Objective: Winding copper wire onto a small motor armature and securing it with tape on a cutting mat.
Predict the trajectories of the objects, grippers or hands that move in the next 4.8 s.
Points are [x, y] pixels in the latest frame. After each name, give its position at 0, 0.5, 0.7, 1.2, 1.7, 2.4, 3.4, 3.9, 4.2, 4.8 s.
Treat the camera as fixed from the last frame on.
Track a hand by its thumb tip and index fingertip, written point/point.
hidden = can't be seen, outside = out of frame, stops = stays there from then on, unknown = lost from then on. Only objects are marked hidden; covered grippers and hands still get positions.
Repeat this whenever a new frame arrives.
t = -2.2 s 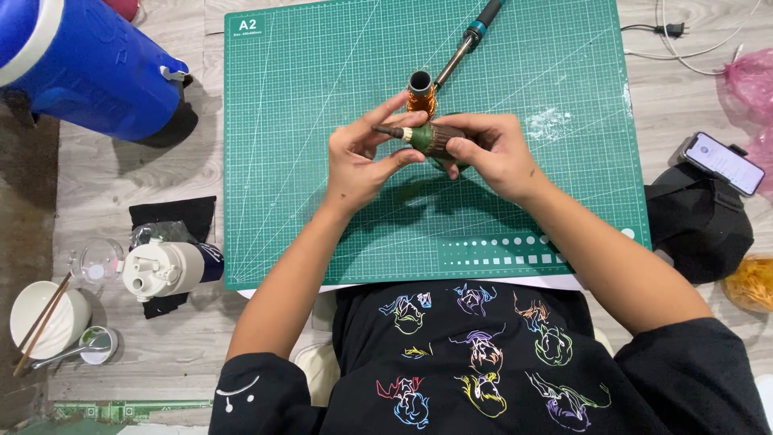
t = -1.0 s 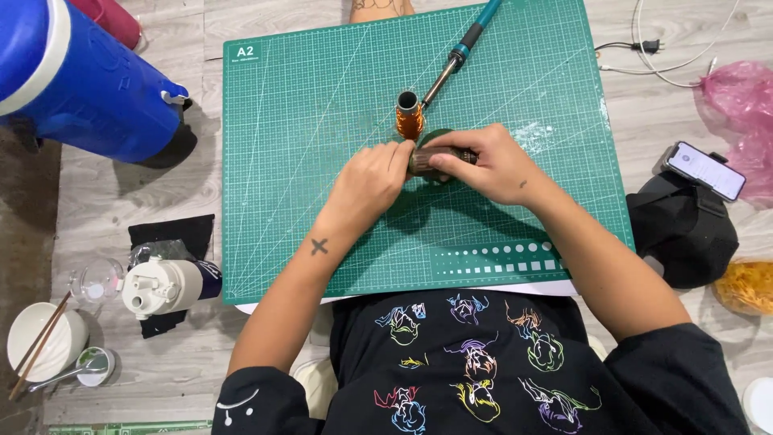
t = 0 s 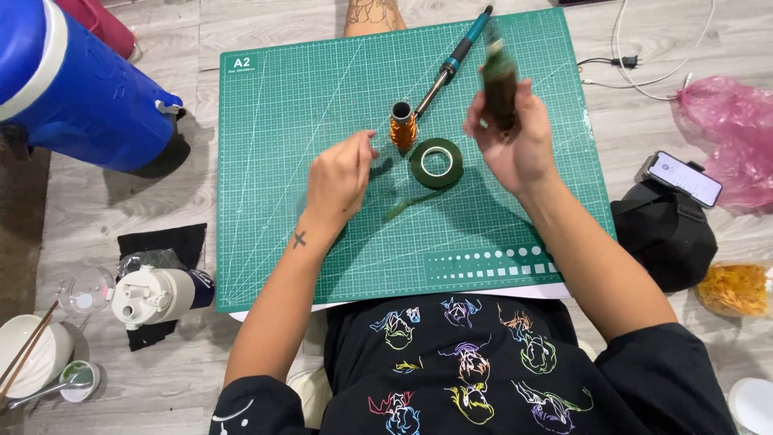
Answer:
small motor armature: [499, 87] [544, 52] [532, 58] [525, 59] [507, 98] [483, 123] stops
roll of green tape: [436, 163] [436, 163] [436, 163] [436, 163] [436, 163] [438, 162] [453, 169] [455, 169] [454, 171] [451, 180]
left hand: [367, 141]/[372, 132] [390, 168]/[390, 165] [389, 171]/[388, 169] [399, 179]/[395, 176] [424, 202]/[416, 191] [432, 191]/[424, 191] [423, 182]/[426, 178] [413, 184]/[417, 181] stops
right hand: [525, 81]/[485, 72] [522, 65]/[539, 37] [515, 70]/[529, 45] [507, 73]/[515, 58] [498, 104]/[524, 99] [451, 189]/[439, 169] [457, 191]/[461, 180] [458, 191]/[460, 181] [460, 189]/[460, 181] [464, 190]/[456, 187]

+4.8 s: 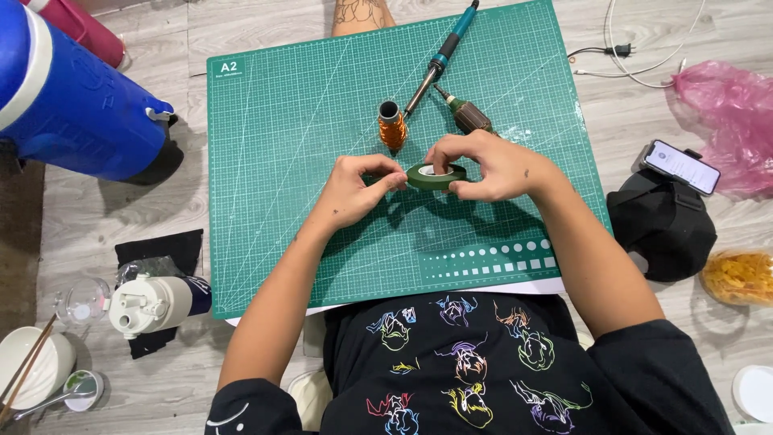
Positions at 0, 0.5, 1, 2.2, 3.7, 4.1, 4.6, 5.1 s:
roll of green tape: [436, 176] [433, 172] [434, 170] [439, 181] [439, 186] [439, 182] [569, 89] [607, 146]
left hand: [401, 176]/[405, 177] [401, 176]/[403, 176] [401, 177]/[403, 178] [403, 186]/[412, 185] [414, 197]/[410, 181] [403, 180]/[402, 182] [406, 181]/[407, 193] [411, 179]/[411, 186]
right hand: [454, 186]/[446, 183] [451, 185]/[443, 185] [422, 187]/[451, 182] [439, 197]/[464, 190] [439, 197]/[458, 197] [461, 179]/[464, 189] [606, 78]/[565, 86] [612, 162]/[613, 166]

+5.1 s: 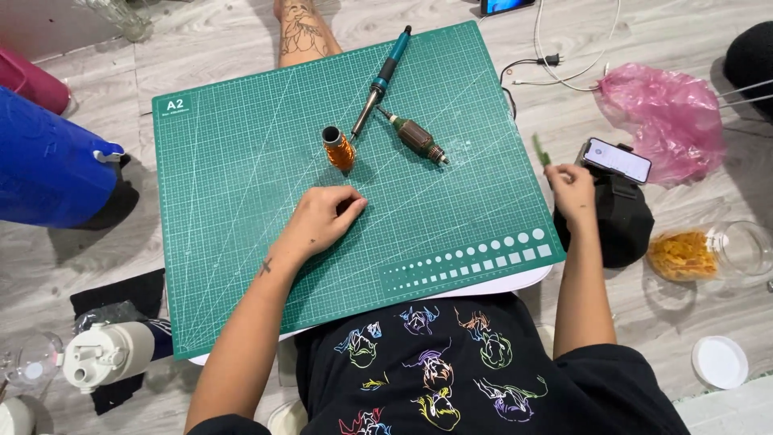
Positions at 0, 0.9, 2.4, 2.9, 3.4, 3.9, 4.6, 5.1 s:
small motor armature: [415, 137] [415, 137] [409, 140] [413, 157] [389, 192] [372, 201] [365, 196] [365, 196]
roll of green tape: [542, 155] [544, 166] [535, 173] stops
left hand: [359, 200]/[361, 207] [356, 201]/[358, 207] [355, 205]/[354, 216] [356, 206]/[360, 204] [362, 209]/[364, 182] [357, 216]/[357, 198] [344, 188]/[348, 187] [340, 181]/[349, 186]
right hand: [547, 169]/[549, 172] [531, 177]/[540, 173] [403, 154]/[417, 131] [416, 171]/[412, 147] [395, 204]/[384, 181] [377, 218]/[371, 191] [368, 175]/[359, 178] [361, 193]/[362, 188]

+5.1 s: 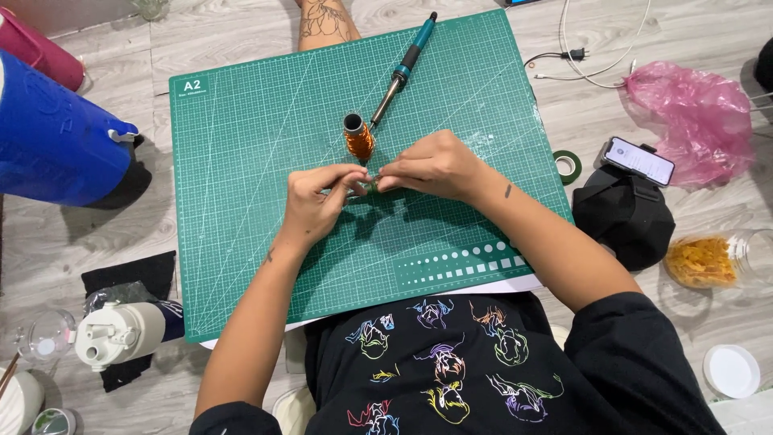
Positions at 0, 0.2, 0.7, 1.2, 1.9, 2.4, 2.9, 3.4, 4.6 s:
left hand: [361, 167]/[369, 172] [332, 160]/[353, 150] [261, 174]/[332, 130] [217, 269]/[165, 165] [319, 266]/[323, 164] [266, 224]/[363, 172] [277, 220]/[356, 163] [346, 223]/[371, 177] [409, 274]/[404, 250]
right hand: [381, 180]/[383, 175] [400, 173]/[374, 161] [323, 300]/[276, 257] [353, 296]/[288, 222] [572, 150]/[494, 81] [508, 178]/[417, 133] [454, 200]/[445, 162] [354, 269]/[344, 249] [533, 230]/[441, 178]

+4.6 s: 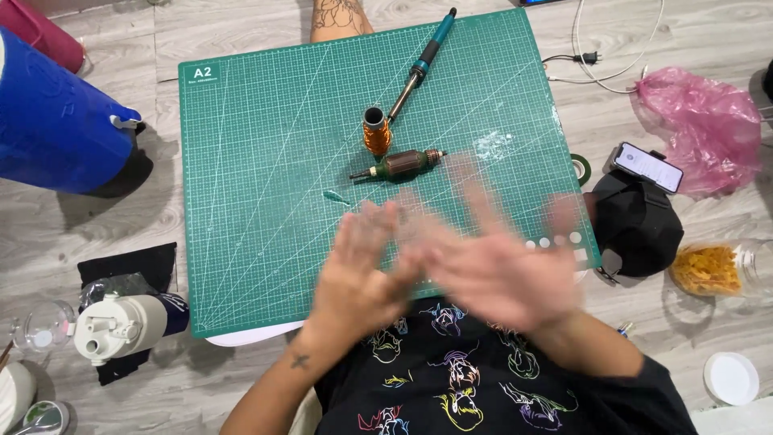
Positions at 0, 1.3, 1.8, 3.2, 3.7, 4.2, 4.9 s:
left hand: [421, 270]/[423, 244] [235, 276]/[240, 268] [219, 258]/[178, 235] unknown
right hand: [560, 225]/[463, 172] [573, 219]/[568, 197] [547, 217]/[571, 168] [737, 236]/[745, 233] [744, 240]/[754, 237] outside [604, 381]/[661, 392]

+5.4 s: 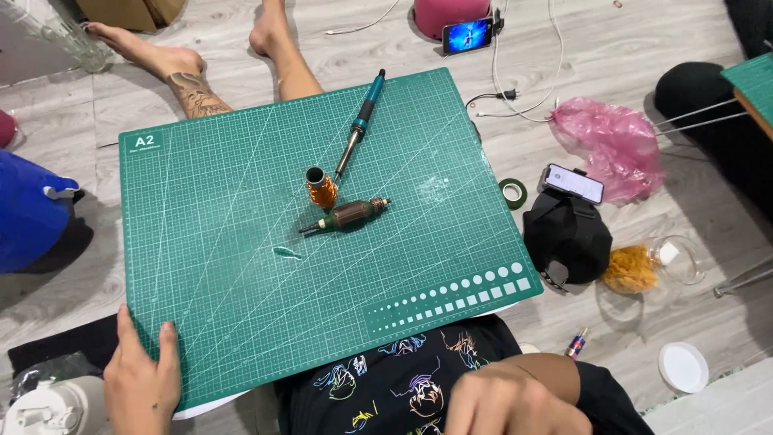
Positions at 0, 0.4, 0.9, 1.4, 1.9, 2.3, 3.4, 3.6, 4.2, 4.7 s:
spool of copper wire: [320, 188] [320, 188] [320, 188] [320, 188] [320, 188] [320, 188] [320, 188] [320, 188] [325, 175] [282, 167]
left hand: [166, 330]/[120, 312] [174, 325]/[129, 308] [186, 302]/[154, 272] [302, 232]/[301, 212] [300, 224]/[302, 213] [297, 220]/[300, 212] [295, 203]/[294, 187] [295, 196]/[293, 177] [338, 193]/[326, 157] [301, 176]/[289, 153]
right hand: outside [308, 386]/[339, 367] [361, 196]/[367, 188] [364, 221]/[363, 191] [359, 225]/[356, 198] stops

